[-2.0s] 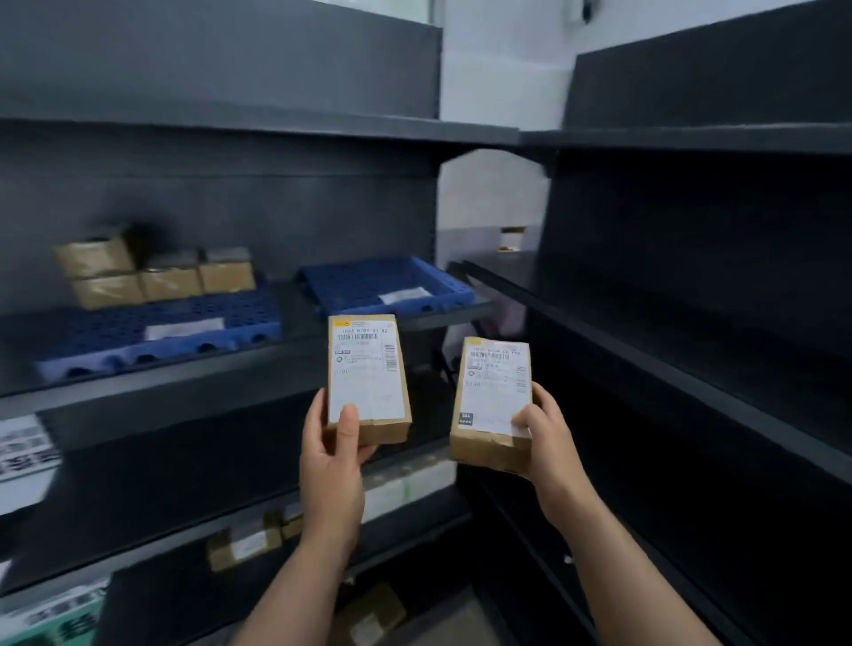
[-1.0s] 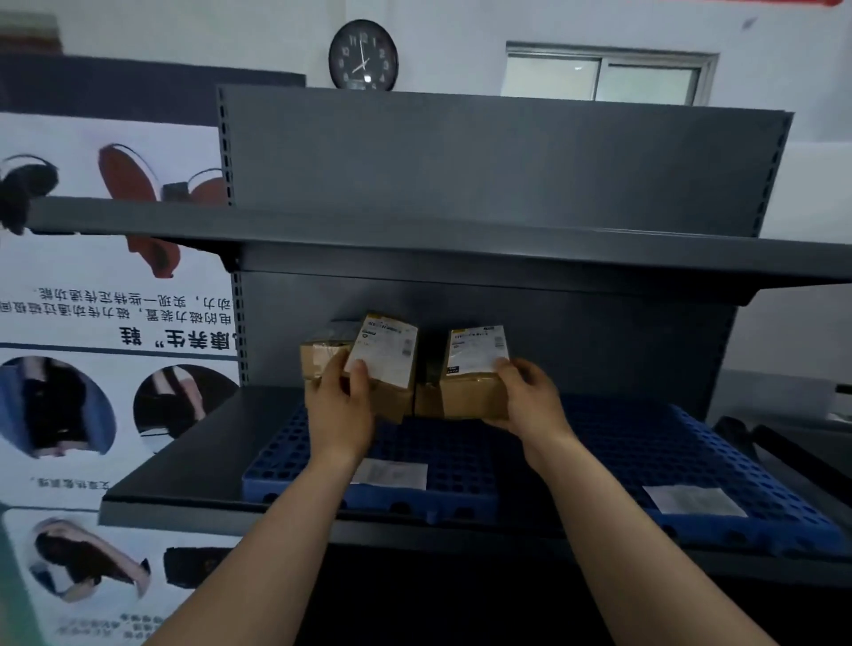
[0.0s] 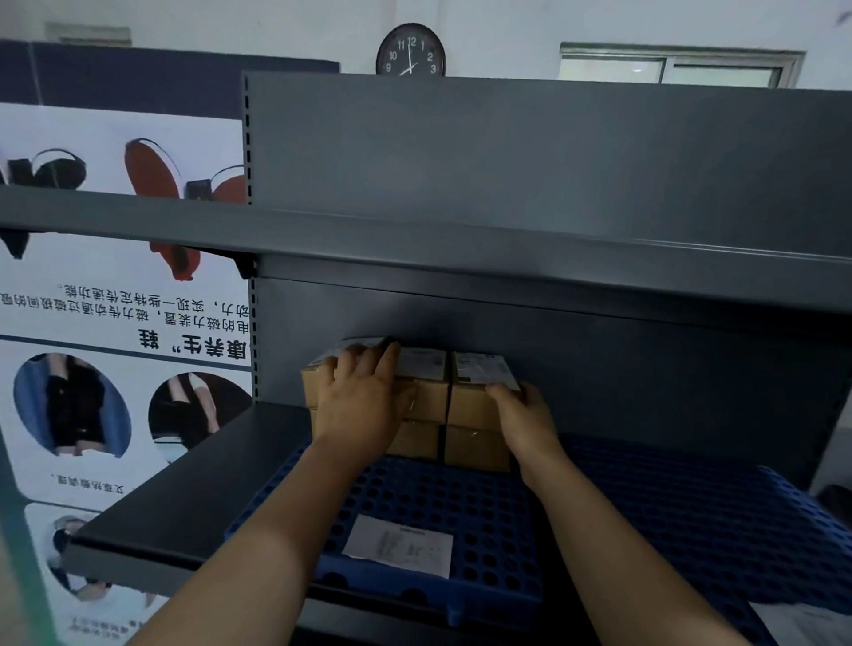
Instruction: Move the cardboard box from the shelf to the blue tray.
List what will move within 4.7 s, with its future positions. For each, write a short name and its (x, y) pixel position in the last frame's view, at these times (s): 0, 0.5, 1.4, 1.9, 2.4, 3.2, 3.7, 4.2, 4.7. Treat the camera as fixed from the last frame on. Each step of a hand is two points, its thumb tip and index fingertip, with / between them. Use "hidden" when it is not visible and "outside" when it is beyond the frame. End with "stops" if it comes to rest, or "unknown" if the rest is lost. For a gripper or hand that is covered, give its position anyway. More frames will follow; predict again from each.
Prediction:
small cardboard box with white label: (481, 392) (474, 387) (463, 386) (460, 385) (461, 384) (460, 400) hidden hidden hidden
left hand: (414, 383)/(391, 338) (380, 392)/(353, 347) (386, 394)/(324, 332) (382, 397)/(331, 338) (382, 394)/(330, 337) (607, 635)/(599, 555) unknown
right hand: (490, 378)/(510, 374) (485, 375)/(517, 384) (459, 391)/(525, 374) (452, 401)/(514, 365) (451, 406)/(522, 363) outside unknown

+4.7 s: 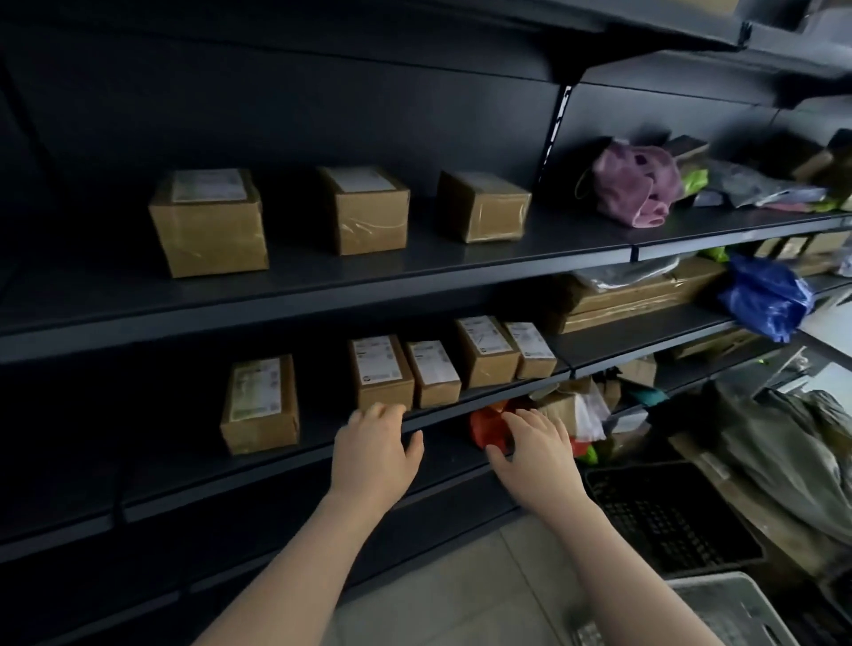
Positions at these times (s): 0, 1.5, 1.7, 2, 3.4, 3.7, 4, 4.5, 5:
small flat cardboard box with white label: (433, 372) (443, 379) (445, 381) (452, 379) (457, 354) (373, 401) (148, 564) hidden hidden
small flat cardboard box with white label: (528, 349) (528, 349) (528, 349) (525, 344) (503, 340) (420, 371) (262, 449) outside hidden
left hand: (422, 424)/(406, 402) (464, 392)/(424, 383) (473, 396)/(431, 392) (481, 390)/(429, 386) (474, 367)/(437, 351) (395, 412)/(341, 408) (171, 600)/(73, 606) unknown
right hand: (488, 440)/(501, 406) (502, 368)/(488, 356) (505, 356)/(488, 351) (528, 342)/(527, 327) (517, 360)/(525, 325) (439, 391)/(438, 348) (295, 471)/(284, 411) outside unknown

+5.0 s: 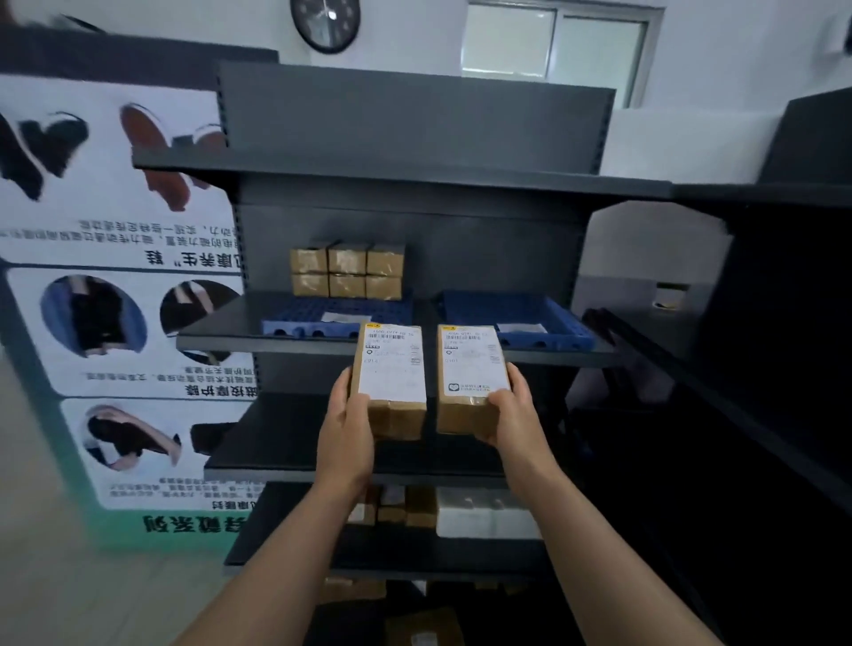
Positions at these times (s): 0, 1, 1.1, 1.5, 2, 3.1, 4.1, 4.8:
small flat cardboard box with white label: (391, 378) (301, 224) (302, 223) (311, 228) (315, 231) (308, 231) stops
small flat cardboard box with white label: (470, 377) (348, 224) (344, 224) stops
left hand: (361, 384)/(360, 359) (284, 213)/(284, 220) (285, 211)/(292, 227) (302, 214)/(302, 234) (321, 232)/(306, 233) (315, 234)/(299, 232) stops
right hand: (493, 390)/(500, 356) (363, 219)/(381, 215) (359, 216)/(372, 212) (352, 226)/(365, 211) (350, 231)/(369, 216) (370, 239)/(399, 232) (374, 248)/(394, 243) (376, 250)/(400, 237)

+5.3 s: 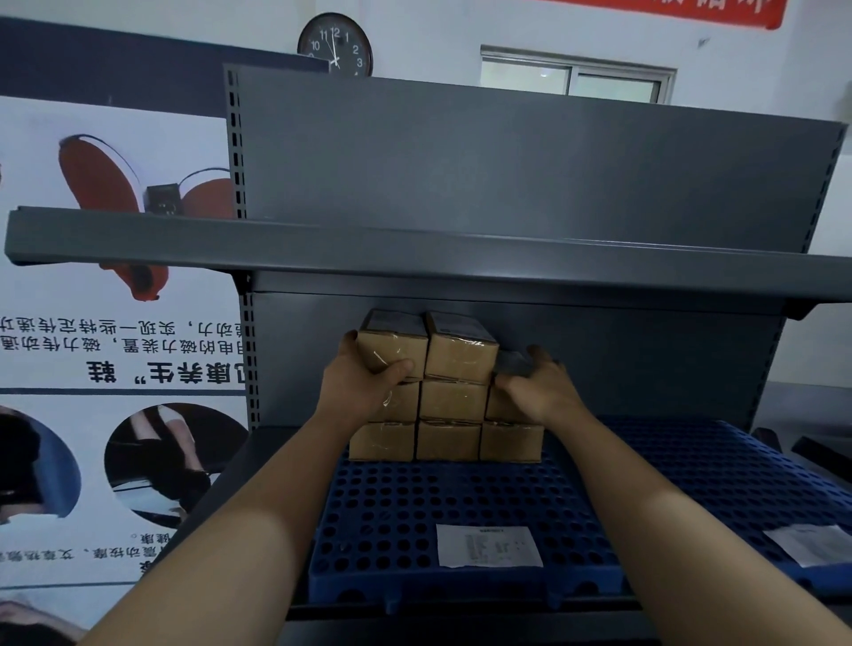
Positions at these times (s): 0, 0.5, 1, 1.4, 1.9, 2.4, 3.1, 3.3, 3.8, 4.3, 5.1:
left hand: (409, 359)/(369, 334) (403, 356)/(342, 326) (404, 358)/(341, 327) (403, 363)/(364, 340) (404, 362)/(358, 335) (403, 362)/(346, 332) (401, 366)/(339, 332) (401, 366)/(340, 333) (402, 367)/(340, 333) (404, 370)/(350, 340) (401, 377)/(365, 352)
right hand: (495, 373)/(529, 340) (493, 371)/(527, 338) (489, 379)/(515, 350) (498, 387)/(532, 347) (499, 385)/(534, 341) (490, 398)/(526, 352) (480, 417)/(516, 360) (483, 419)/(521, 359) (486, 422)/(521, 359) (490, 424)/(523, 355) (489, 422)/(524, 362)

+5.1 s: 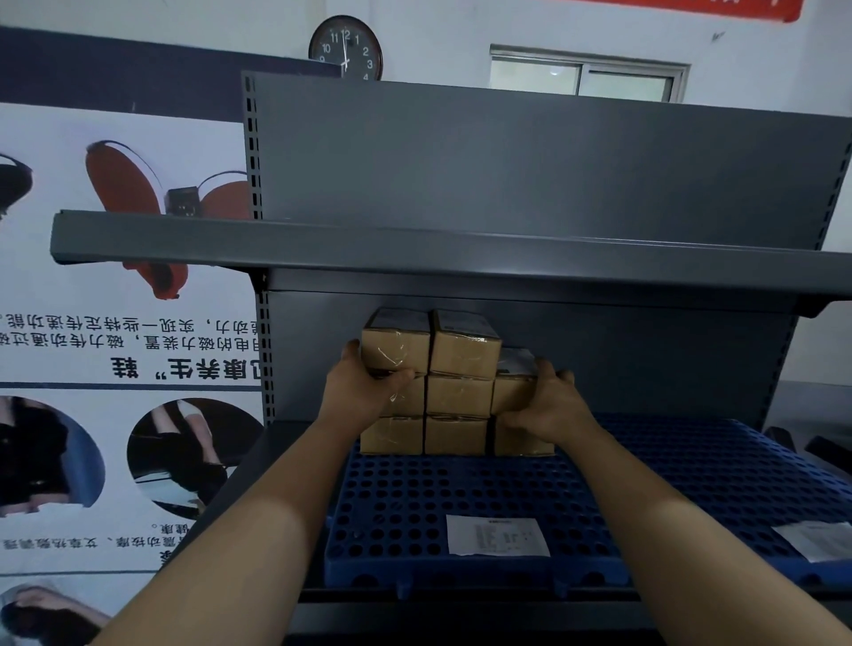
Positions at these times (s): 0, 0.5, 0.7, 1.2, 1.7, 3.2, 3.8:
small flat cardboard box with white label: (397, 341) (398, 342) (511, 360) stops
left hand: (412, 372)/(377, 348) (411, 370)/(354, 338) (411, 365)/(352, 322) (517, 395)/(476, 339) outside unknown
right hand: (498, 418)/(533, 359) (495, 421)/(532, 351) (492, 416)/(528, 347) (581, 421)/(611, 380) outside unknown

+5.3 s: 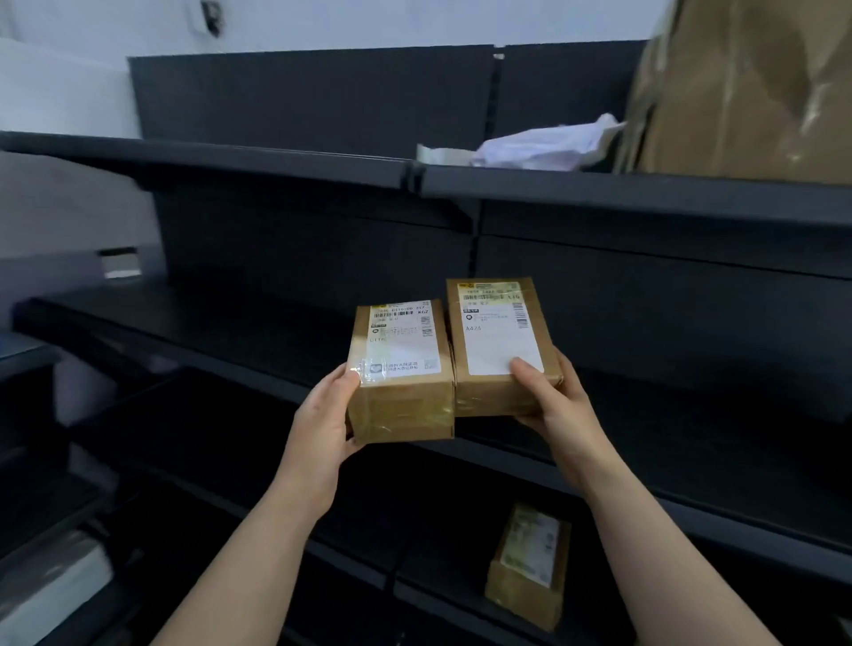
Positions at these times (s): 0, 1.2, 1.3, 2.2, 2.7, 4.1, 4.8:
larger taped cardboard box: (401, 370) outside outside outside outside hidden hidden
larger taped cardboard box: (501, 345) outside outside outside outside hidden hidden
left hand: (357, 368)/(374, 356) outside outside outside outside (403, 524)/(407, 467) (847, 552)/(809, 498)
right hand: (513, 360)/(532, 334) outside outside outside outside (514, 592)/(577, 540) outside

